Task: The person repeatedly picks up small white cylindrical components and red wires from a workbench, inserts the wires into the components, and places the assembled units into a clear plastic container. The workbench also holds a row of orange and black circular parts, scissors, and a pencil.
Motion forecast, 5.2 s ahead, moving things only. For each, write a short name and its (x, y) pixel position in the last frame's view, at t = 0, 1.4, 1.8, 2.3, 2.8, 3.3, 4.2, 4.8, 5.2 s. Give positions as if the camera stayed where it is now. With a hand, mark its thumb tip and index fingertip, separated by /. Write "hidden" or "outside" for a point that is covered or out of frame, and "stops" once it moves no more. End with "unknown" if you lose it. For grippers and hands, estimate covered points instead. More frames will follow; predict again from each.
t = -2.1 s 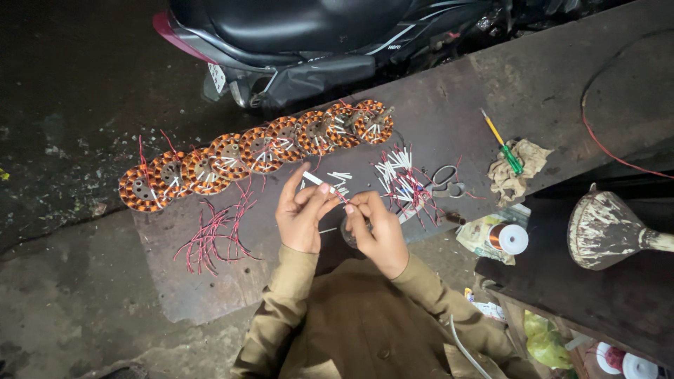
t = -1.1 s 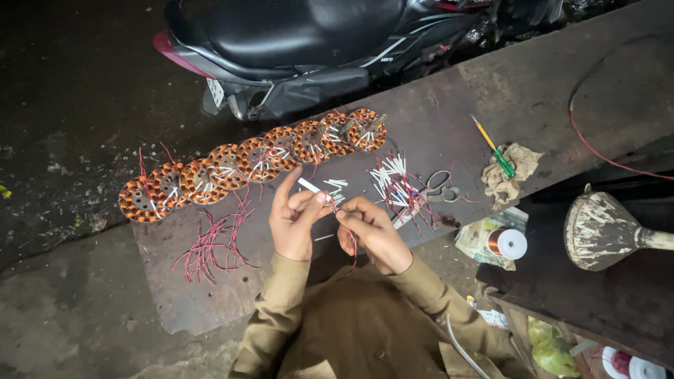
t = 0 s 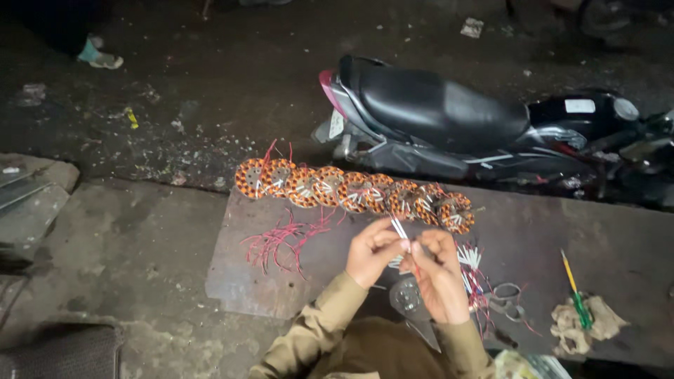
red wire pair: hidden hidden (341, 229) (415, 265) (483, 308) (486, 311) (436, 270) (440, 258) (438, 261)
white sleeve pair: hidden hidden hidden hidden hidden (380, 236) (412, 235) stops
left hand: (402, 241)/(397, 214) (317, 232)/(307, 229) (341, 232)/(340, 234) (378, 264)/(376, 257) (389, 272)/(392, 270) (384, 233)/(378, 233) (410, 237)/(406, 216) (402, 230)/(402, 215) (405, 231)/(404, 216)
right hand: (418, 248)/(423, 235) (408, 243)/(412, 240) (355, 229)/(352, 226) (419, 257)/(421, 254) (485, 298)/(484, 299) (489, 306)/(487, 306) (439, 276)/(436, 278) (442, 267)/(443, 268) (440, 267)/(443, 268)

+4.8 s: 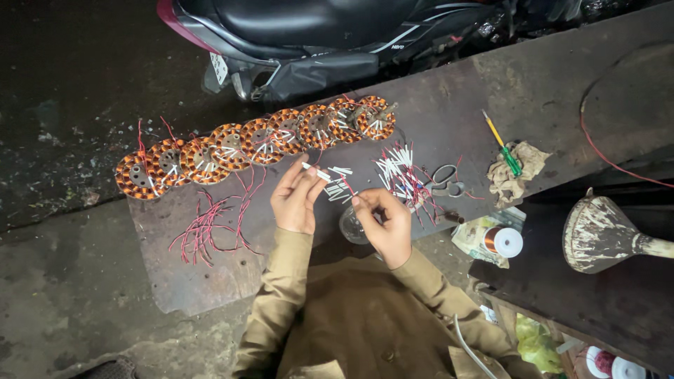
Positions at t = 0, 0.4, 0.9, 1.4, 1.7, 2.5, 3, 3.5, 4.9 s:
red wire pair: (352, 193) (351, 196) (352, 197) (353, 198) (353, 199) (359, 204) (373, 199) (409, 186) hidden
white sleeve pair: (317, 173) (317, 173) (319, 172) (321, 172) (321, 173) (342, 183) (354, 179) (400, 164) hidden
left hand: (309, 174)/(305, 157) (311, 175)/(307, 157) (313, 175)/(307, 158) (314, 174)/(309, 156) (315, 174)/(310, 156) (338, 184)/(328, 157) (351, 180)/(325, 148) (252, 203)/(243, 198) (355, 191)/(356, 183)
right hand: (356, 201)/(359, 201) (354, 202)/(358, 201) (354, 204)/(357, 204) (356, 205)/(360, 203) (356, 207)/(361, 203) (356, 200)/(362, 189) (382, 193)/(381, 177) (400, 169)/(419, 159) (371, 181)/(382, 180)

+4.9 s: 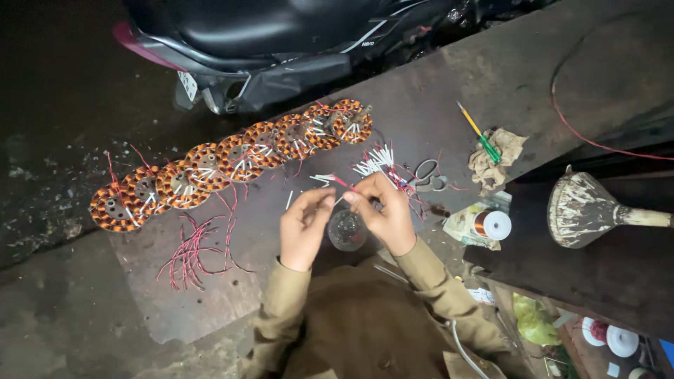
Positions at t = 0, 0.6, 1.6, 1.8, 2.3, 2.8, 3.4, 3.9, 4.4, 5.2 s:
red wire pair: (354, 192) (387, 201) (418, 204) (407, 206) (343, 215) (338, 224) (340, 224) (347, 219) (351, 215) (372, 225)
white sleeve pair: hidden hidden hidden (309, 195) (305, 195) (296, 199) (299, 197) (303, 197) (306, 198) (340, 201)
left hand: (335, 205)/(335, 197) (300, 170)/(299, 167) (327, 195)/(328, 191) (320, 199)/(317, 193) (308, 204)/(287, 180) (301, 208)/(279, 182) (301, 205)/(283, 178) (307, 204)/(286, 177) (309, 205)/(290, 178) (346, 208)/(320, 177)
right hand: (349, 195)/(359, 193) (396, 202)/(398, 218) (418, 205)/(416, 208) (409, 206)/(406, 205) (347, 223)/(349, 222) (342, 229)/(343, 231) (345, 229)/(347, 229) (351, 222)/(349, 228) (355, 219)/(354, 224) (366, 212)/(366, 190)

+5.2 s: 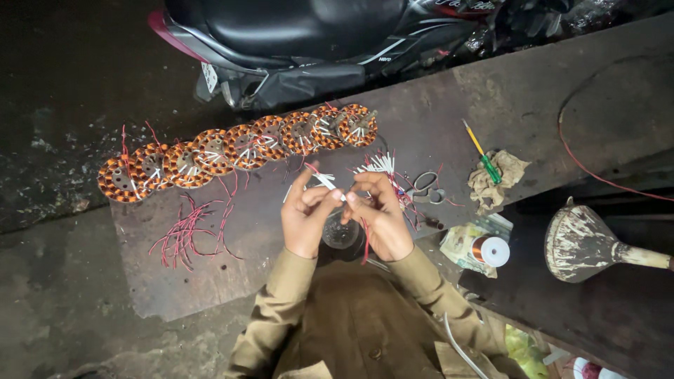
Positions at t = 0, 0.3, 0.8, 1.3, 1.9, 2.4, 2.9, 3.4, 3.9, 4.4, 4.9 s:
red wire pair: (358, 214) (367, 206) (378, 185) hidden hidden hidden hidden hidden hidden hidden hidden
white sleeve pair: (330, 186) (340, 184) (369, 162) hidden hidden hidden hidden hidden hidden hidden hidden
red wire pair: (226, 213) (226, 213) (226, 213) (229, 214) (357, 207) (368, 206) (387, 205) (402, 208) (432, 206) (434, 196) (412, 204)
white sleeve pair: hidden hidden hidden hidden hidden hidden hidden hidden hidden (341, 202) (401, 259)
left hand: (335, 194)/(314, 163) (319, 195)/(311, 174) (229, 222)/(209, 217) (231, 222)/(221, 218) (342, 223)/(345, 217) (361, 197)/(364, 194) (241, 153)/(248, 161) (297, 178)/(292, 177) (310, 175)/(299, 177) (338, 201)/(337, 187) (405, 272)/(405, 249)
right hand: (352, 199)/(356, 179) (364, 191)/(365, 178) (367, 179)/(379, 173) (315, 180)/(320, 176) (356, 185)/(348, 186) (371, 200)/(374, 203) (389, 193)/(385, 203) (402, 194)/(400, 200) (432, 195)/(429, 200) (438, 190)/(437, 197) (414, 200)/(409, 205)

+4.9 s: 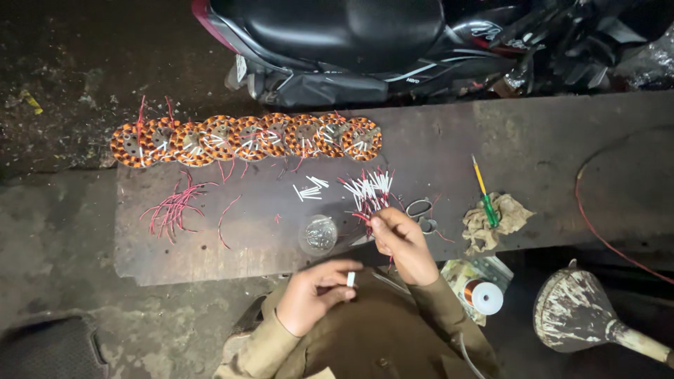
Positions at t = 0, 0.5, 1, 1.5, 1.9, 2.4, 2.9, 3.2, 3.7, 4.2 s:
red wire pair: (379, 226) (321, 229) (296, 240) (299, 250) (299, 248) (281, 255) (282, 249) (315, 253) (331, 255) (331, 235)
white sleeve pair: (351, 279) (278, 200) (246, 216) (249, 230) (247, 234) (240, 236) (227, 236) (251, 230) (283, 224) (303, 207)
left hand: (351, 292)/(357, 269) (277, 205)/(258, 177) (246, 222)/(222, 195) (249, 234)/(226, 204) (248, 239)/(223, 211) (241, 241)/(213, 214) (235, 239)/(200, 218) (257, 235)/(232, 211) (291, 228)/(269, 205) (308, 210)/(303, 196)
right hand: (377, 223)/(372, 226) (323, 231)/(325, 226) (295, 242)/(299, 242) (296, 249)/(300, 252) (298, 246)/(300, 250) (276, 253)/(274, 249) (287, 239)/(277, 208) (299, 236)/(291, 208) (314, 228)/(310, 207) (322, 212)/(322, 197)

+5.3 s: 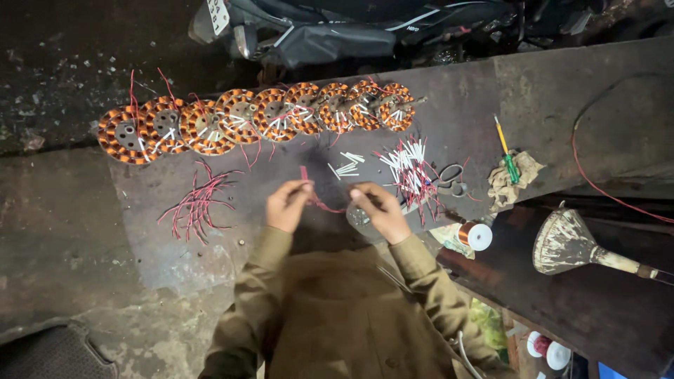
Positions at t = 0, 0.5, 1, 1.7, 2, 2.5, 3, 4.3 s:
red wire pair: (316, 200) (389, 199) (459, 221) (455, 231) (434, 208) (386, 206) (387, 218) (405, 220)
white sleeve pair: hidden hidden hidden hidden (360, 178) (358, 180) (379, 258) (378, 200)
left hand: (309, 187)/(310, 180) (366, 183)/(368, 178) (343, 173)/(347, 163) (356, 182)/(358, 174) (366, 171)/(364, 163) (359, 184)/(347, 161) (378, 258)/(378, 239) (375, 207)/(359, 180)
right hand: (354, 194)/(353, 191) (403, 195)/(396, 205) (479, 214)/(467, 223) (468, 215)/(463, 218) (450, 210)/(446, 211) (403, 215)/(402, 217) (407, 227)/(405, 229) (432, 236)/(440, 234)

